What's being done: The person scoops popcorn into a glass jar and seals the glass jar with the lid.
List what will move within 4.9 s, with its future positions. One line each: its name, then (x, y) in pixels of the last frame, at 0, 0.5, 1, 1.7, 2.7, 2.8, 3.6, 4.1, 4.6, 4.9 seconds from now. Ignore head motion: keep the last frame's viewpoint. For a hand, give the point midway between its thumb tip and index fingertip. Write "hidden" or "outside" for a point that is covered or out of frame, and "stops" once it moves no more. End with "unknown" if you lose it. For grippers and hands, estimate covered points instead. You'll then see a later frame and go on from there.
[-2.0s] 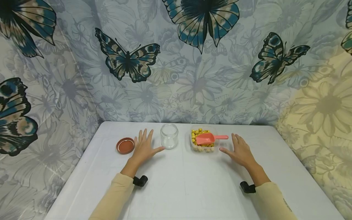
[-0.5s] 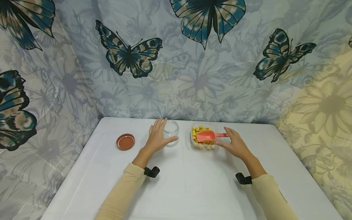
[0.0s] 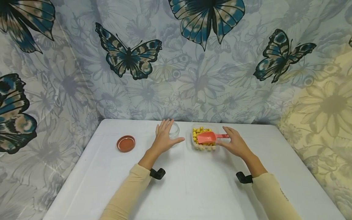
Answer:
pink plastic scoop: (210, 137) (210, 137) (210, 137) (210, 137) (210, 137) (210, 137) (216, 135) (222, 130) (220, 128) (215, 131)
left hand: (183, 129) (193, 129) (200, 132) (204, 136) (202, 137) stops
right hand: (225, 135) (224, 133) (225, 133) (227, 132) (230, 133) (230, 133) (239, 127) (239, 121) (233, 118) (229, 119)

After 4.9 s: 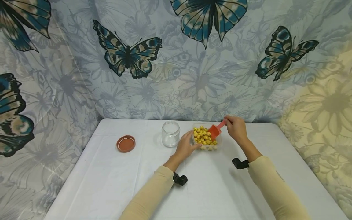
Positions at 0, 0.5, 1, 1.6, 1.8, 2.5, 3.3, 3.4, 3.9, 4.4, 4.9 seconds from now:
right hand: (230, 118) (234, 127) (232, 130) (231, 131) (232, 130) (234, 130) (238, 130) stops

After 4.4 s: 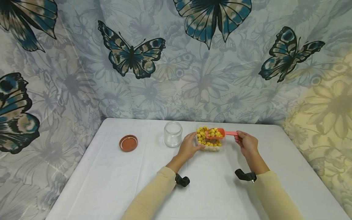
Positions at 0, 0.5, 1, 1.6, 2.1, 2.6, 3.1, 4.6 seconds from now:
pink plastic scoop: (221, 133) (221, 133) (221, 132) (220, 130) (219, 129) (214, 126) (209, 122) (195, 121)
left hand: (206, 138) (205, 139) (204, 139) (208, 137) (206, 134) (201, 129) (197, 125) (181, 124)
right hand: (243, 131) (243, 130) (243, 130) (243, 127) (242, 125) (238, 123) (232, 118) (216, 116)

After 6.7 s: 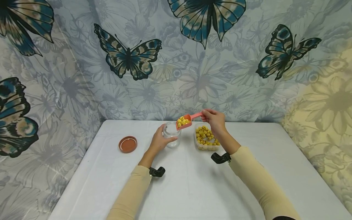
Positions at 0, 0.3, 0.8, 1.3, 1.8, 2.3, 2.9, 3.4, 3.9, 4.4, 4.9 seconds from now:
pink plastic scoop: (188, 120) (187, 119) (185, 118) (183, 120) (183, 119) (180, 121) (182, 121) (182, 121) (182, 120) (183, 120) (186, 118)
right hand: (208, 110) (205, 107) (201, 105) (198, 106) (197, 105) (192, 107) (196, 107) (197, 107) (198, 108) (201, 107) (208, 106)

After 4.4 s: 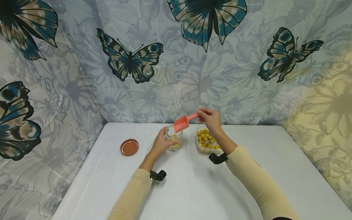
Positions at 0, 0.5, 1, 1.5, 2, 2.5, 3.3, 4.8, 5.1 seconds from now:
pink plastic scoop: (184, 122) (188, 120) (193, 118) (199, 118) (205, 120) (210, 122) (219, 130) (221, 134) (219, 135)
left hand: (178, 134) (178, 134) (176, 132) (178, 128) (184, 126) (192, 127) (205, 135) (206, 141) (206, 141)
right hand: (203, 110) (209, 109) (215, 108) (223, 108) (229, 110) (234, 113) (240, 118) (230, 120) (224, 121)

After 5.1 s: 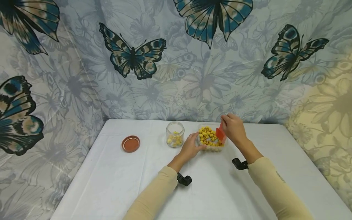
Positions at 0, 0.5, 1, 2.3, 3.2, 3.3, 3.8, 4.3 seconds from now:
pink plastic scoop: (222, 133) (224, 136) (222, 139) (222, 138) (219, 139) (218, 139) (222, 138) (222, 136)
right hand: (227, 119) (235, 120) (242, 128) (243, 132) (239, 133) (238, 134) (243, 134) (243, 132)

